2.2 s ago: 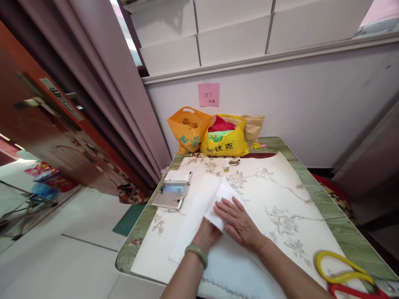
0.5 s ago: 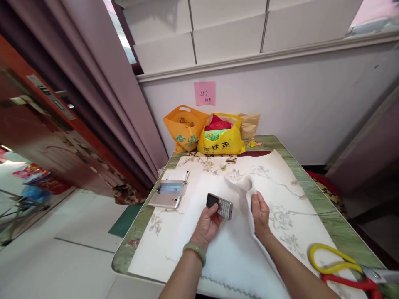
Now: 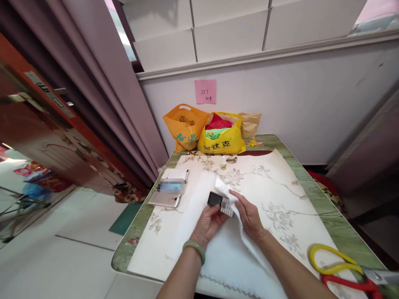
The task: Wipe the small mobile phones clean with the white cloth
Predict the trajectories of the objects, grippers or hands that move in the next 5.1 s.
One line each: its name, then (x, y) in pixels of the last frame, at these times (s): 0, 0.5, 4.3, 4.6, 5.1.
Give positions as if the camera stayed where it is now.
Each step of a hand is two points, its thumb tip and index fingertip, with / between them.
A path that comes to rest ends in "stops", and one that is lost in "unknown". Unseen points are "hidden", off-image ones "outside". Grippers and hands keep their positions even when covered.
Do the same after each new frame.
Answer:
small silver keypad phone: (221, 204) hidden (215, 199) (225, 202) (238, 219)
left hand: (221, 205)/(222, 196) (214, 204)/(219, 201) (213, 197)/(215, 191) (218, 201)/(222, 194) (239, 213)/(236, 214)
right hand: (238, 202)/(232, 191) (225, 222)/(215, 213) unknown

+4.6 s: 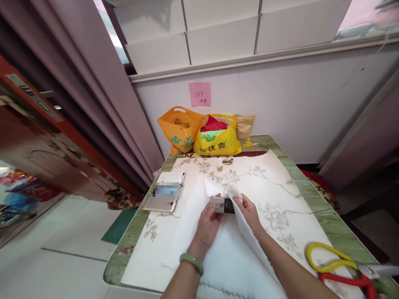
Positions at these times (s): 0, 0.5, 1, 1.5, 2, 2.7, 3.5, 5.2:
small silver keypad phone: (223, 205) (236, 222) (233, 209) (235, 211) (232, 181) (230, 197) (231, 212) (244, 212)
white cloth: (229, 241) (231, 244) (234, 245) (237, 246) (238, 238) (241, 245) (236, 246) hidden
left hand: (216, 204)/(219, 197) (237, 215)/(234, 217) (233, 207)/(231, 207) (236, 200)/(233, 210) (231, 179)/(232, 190) (235, 201)/(230, 204) (240, 213)/(236, 212) (246, 206)/(244, 214)
right hand: (234, 199)/(230, 195) (242, 196)/(242, 193) unknown

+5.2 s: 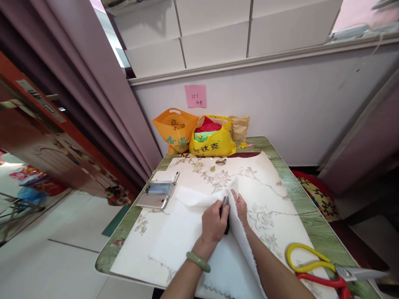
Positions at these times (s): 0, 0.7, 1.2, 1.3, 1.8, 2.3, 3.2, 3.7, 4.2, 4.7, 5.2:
small silver keypad phone: (225, 212) (221, 181) (227, 201) (226, 206) (218, 183) (215, 199) (220, 215) (221, 191) (225, 184) (226, 206) (222, 185)
left hand: (228, 206)/(225, 214) (221, 179)/(221, 189) (228, 200)/(226, 205) (227, 203)/(225, 210) (214, 179)/(218, 189) (217, 202)/(215, 203) (222, 204)/(223, 212) (222, 192)/(223, 200) (220, 185)/(223, 192) (223, 205)/(224, 210) (219, 186)/(221, 195)

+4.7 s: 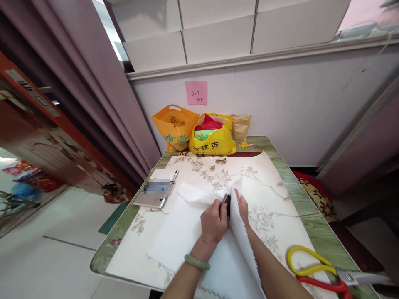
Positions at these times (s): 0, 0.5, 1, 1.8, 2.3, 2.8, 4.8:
small silver keypad phone: (227, 207) (223, 185) (220, 188) (213, 211) (217, 207) (214, 206) (218, 202)
white cloth: (221, 241) (222, 242) (221, 239) (217, 241) (215, 238) (214, 235) (221, 236)
left hand: (224, 205)/(225, 211) (220, 186)/(221, 195) (218, 186)/(218, 192) (218, 210)/(218, 218) (225, 210)/(224, 205) (219, 200)/(219, 202) (216, 200)/(213, 197)

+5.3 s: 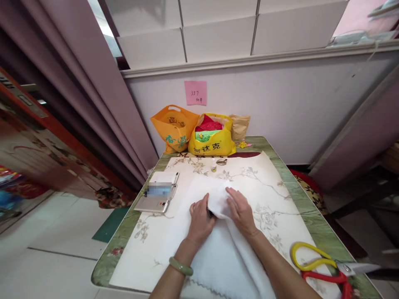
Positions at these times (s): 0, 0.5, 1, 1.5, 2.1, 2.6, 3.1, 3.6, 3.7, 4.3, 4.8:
small silver keypad phone: (211, 213) (212, 204) (213, 202) (209, 205) (218, 202) (211, 202) (208, 205) (212, 202) (209, 205) (203, 214) (212, 199)
white cloth: (222, 238) (218, 235) (216, 232) (217, 232) (218, 232) (216, 234) (214, 232) (216, 232) (214, 233) (212, 237) (216, 234)
left hand: (214, 217)/(208, 194) (211, 213)/(200, 193) (211, 213)/(198, 192) (211, 212)/(199, 192) (213, 211)/(210, 205) (208, 207)/(209, 207) (208, 211)/(209, 207) (209, 211)/(209, 207) (207, 211)/(209, 207) (205, 212)/(208, 209) (207, 205)/(207, 202)
right hand: (229, 201)/(226, 188) (217, 216)/(217, 197) (215, 213)/(215, 194) (217, 212)/(214, 194) (239, 201)/(234, 194) (222, 209)/(217, 193) (222, 207)/(213, 193) (228, 203)/(224, 185) (224, 207)/(216, 190) (219, 216)/(208, 199) (235, 196)/(232, 197)

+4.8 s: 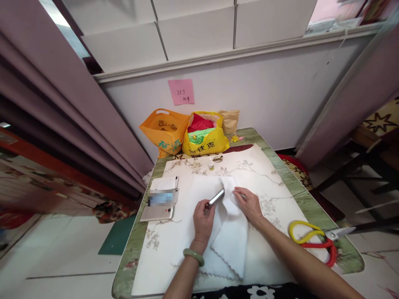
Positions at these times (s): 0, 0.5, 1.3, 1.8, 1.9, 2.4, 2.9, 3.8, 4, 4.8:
small silver keypad phone: (216, 199) (214, 199) (211, 202) (214, 200) (214, 199) (199, 211) (205, 206) (205, 213) stops
white cloth: (224, 229) (222, 230) (222, 231) (225, 230) (225, 229) (216, 239) (216, 237) (219, 233) (219, 233) (217, 237)
left hand: (212, 206)/(211, 203) (215, 201)/(214, 197) (213, 204)/(212, 199) (211, 203)/(211, 199) (210, 204)/(209, 197) (204, 210)/(197, 199) (205, 210)/(199, 199) (214, 213)/(205, 202) (213, 213)/(205, 202) (211, 211)/(203, 205)
right hand: (236, 192)/(233, 193) (222, 197)/(224, 194) (227, 204)/(216, 194) (241, 192)/(239, 187) (245, 190)/(242, 186) (209, 216)/(199, 209) (220, 211)/(210, 197) (219, 205)/(213, 198) (219, 204)/(212, 197) (210, 217)/(206, 201)

